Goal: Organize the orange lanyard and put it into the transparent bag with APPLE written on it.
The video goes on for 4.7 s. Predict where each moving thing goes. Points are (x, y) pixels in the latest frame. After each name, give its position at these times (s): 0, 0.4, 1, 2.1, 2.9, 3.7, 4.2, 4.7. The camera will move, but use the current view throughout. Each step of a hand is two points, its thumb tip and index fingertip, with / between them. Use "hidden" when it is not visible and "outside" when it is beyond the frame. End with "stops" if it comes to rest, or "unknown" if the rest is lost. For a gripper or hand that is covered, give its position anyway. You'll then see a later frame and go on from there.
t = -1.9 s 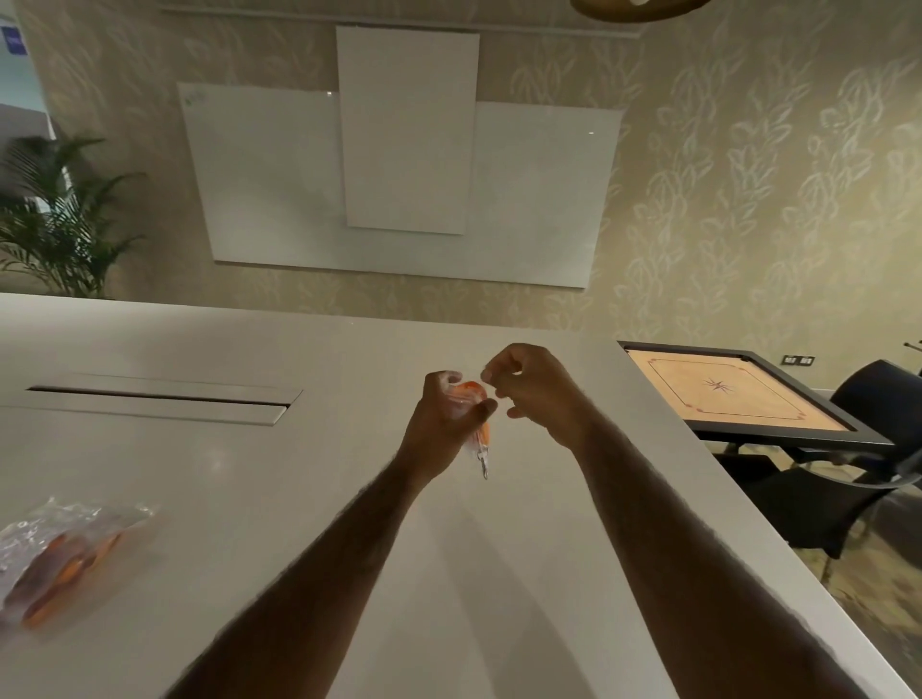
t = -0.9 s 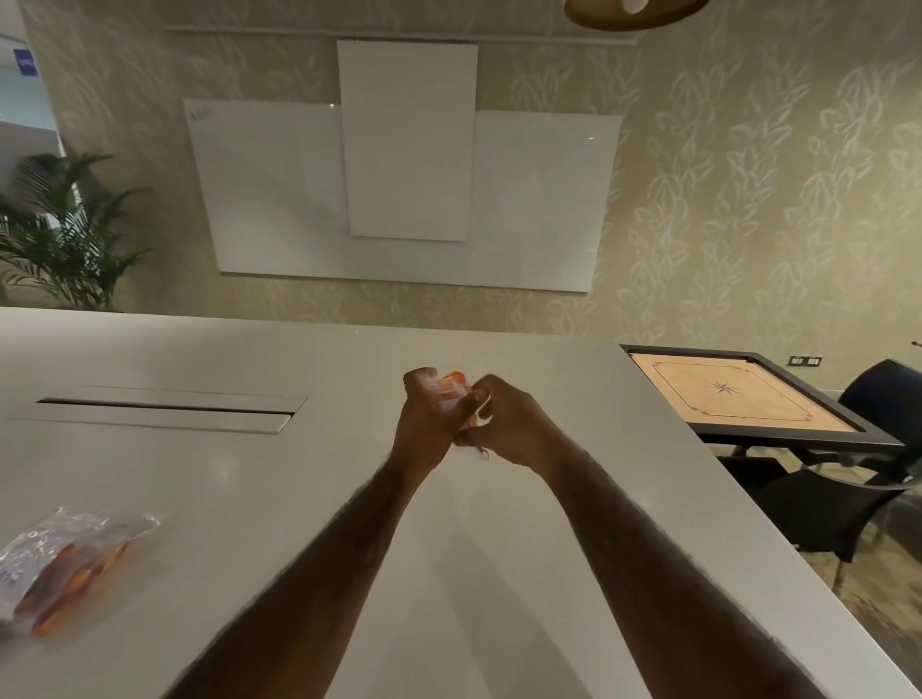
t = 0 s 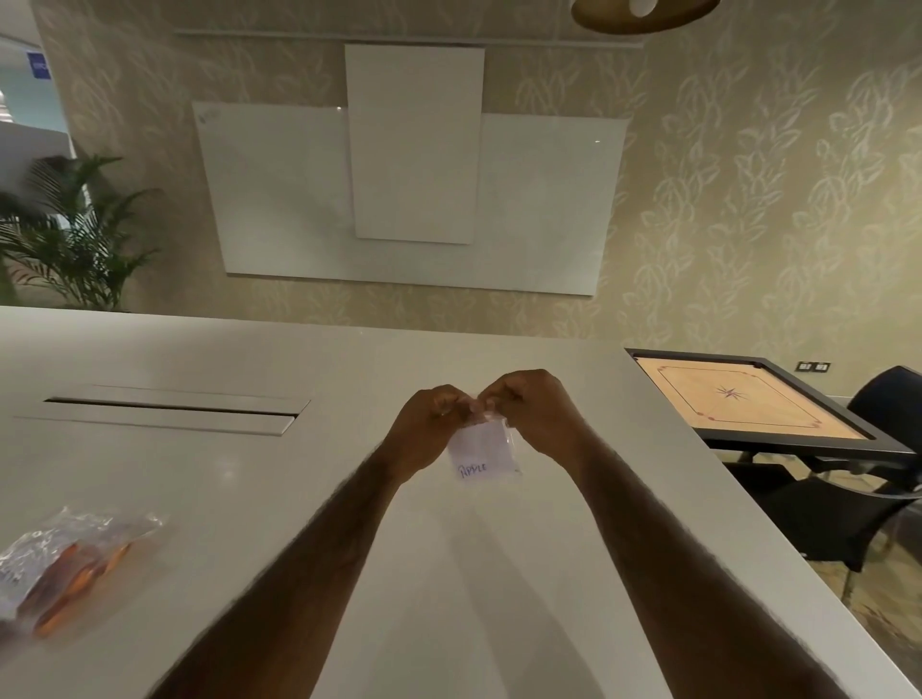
orange lanyard with metal clip: (471, 415) (475, 425) hidden hidden hidden hidden (482, 443) (486, 440)
transparent bag labeled APPLE: (483, 448) (483, 448) (483, 464) (494, 471) (494, 463) (493, 453) (492, 462) (488, 468)
left hand: (480, 406)/(477, 417) (472, 405)/(476, 410) (478, 423)/(479, 430) (491, 425)/(491, 435) (491, 415)/(490, 419) (484, 422)/(482, 422) (469, 426)/(484, 424) (480, 422)/(485, 423)
right hand: (495, 405)/(481, 400) (506, 414)/(503, 413) (500, 422)/(507, 431) (518, 432)/(513, 430) (504, 437)/(509, 437) (505, 420)/(501, 428) (502, 427)/(502, 426) (497, 417)/(501, 428)

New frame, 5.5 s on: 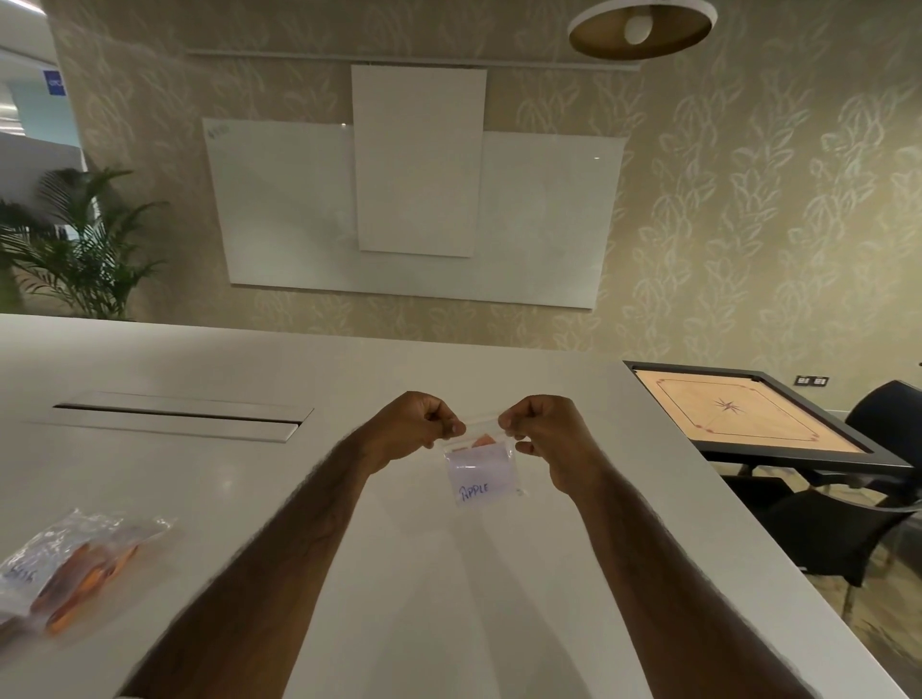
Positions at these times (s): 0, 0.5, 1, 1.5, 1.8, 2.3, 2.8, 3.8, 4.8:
orange lanyard with metal clip: (484, 442) (494, 443) (471, 446) (311, 497) (125, 529) hidden hidden hidden hidden
transparent bag labeled APPLE: (481, 466) (490, 465) (459, 468) (299, 522) (102, 559) (4, 578) (41, 556) (54, 577) (51, 597)
clear labeled bag with orange contents: (76, 566) (76, 566) (76, 566) (76, 566) (76, 566) (76, 566) (76, 566) (76, 566) (35, 618)
clear labeled bag with orange contents: (9, 630) (9, 630) (9, 630) (9, 630) (9, 630) (9, 630) (9, 630) outside (89, 556)
left hand: (464, 427)/(454, 432) (453, 430)/(454, 436) (425, 421)/(430, 425) (261, 470)/(266, 471) (72, 499)/(83, 504) outside (29, 525)/(36, 516) outside (73, 517)/(73, 544)
right hand: (508, 432)/(503, 426) (521, 434)/(515, 431) (485, 445)/(486, 449) (316, 507)/(320, 508) (136, 540)/(139, 540) (40, 563)/(40, 557) (72, 539)/(66, 550) (72, 547)/(74, 564) (108, 494)/(92, 536)

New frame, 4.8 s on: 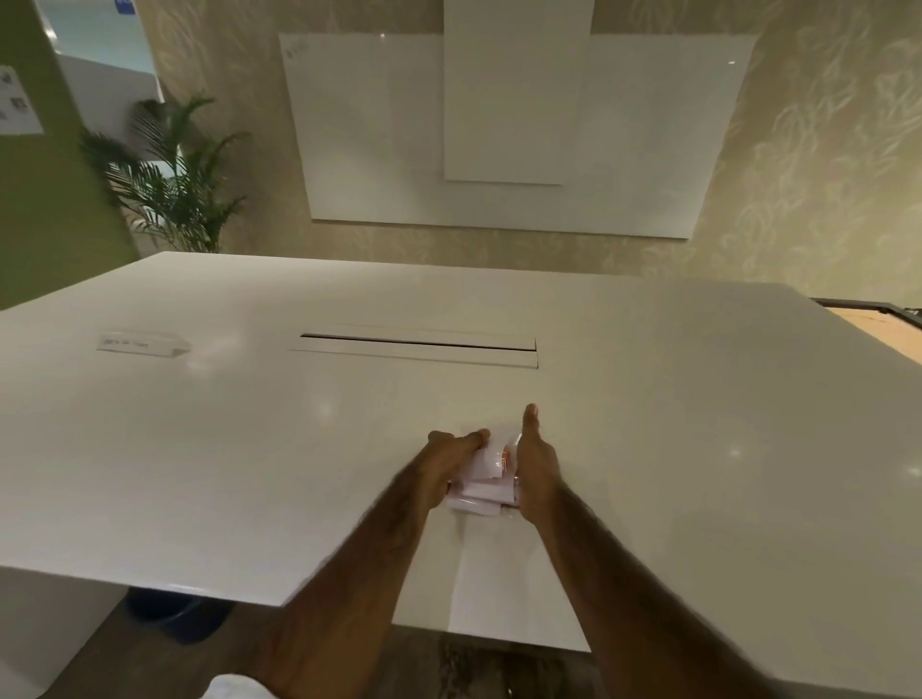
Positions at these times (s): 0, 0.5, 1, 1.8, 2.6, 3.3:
transparent bag labeled APPLE: (490, 490) (449, 475) (170, 438) outside (35, 382) (82, 386)
clear labeled bag with orange contents: (478, 506) (445, 490) (169, 454) outside (32, 391) hidden
clear labeled bag with orange contents: (486, 460) (445, 444) (165, 407) outside (34, 357) (51, 377)
left hand: (486, 426)/(474, 449) (432, 408)/(435, 434) (140, 379)/(168, 404) outside (27, 338)/(48, 355) (36, 348)/(45, 353)
right hand: (522, 407)/(498, 443) (445, 410)/(445, 424) (166, 374)/(172, 387) (46, 319)/(34, 337) (73, 347)/(54, 353) (99, 357)/(114, 367)

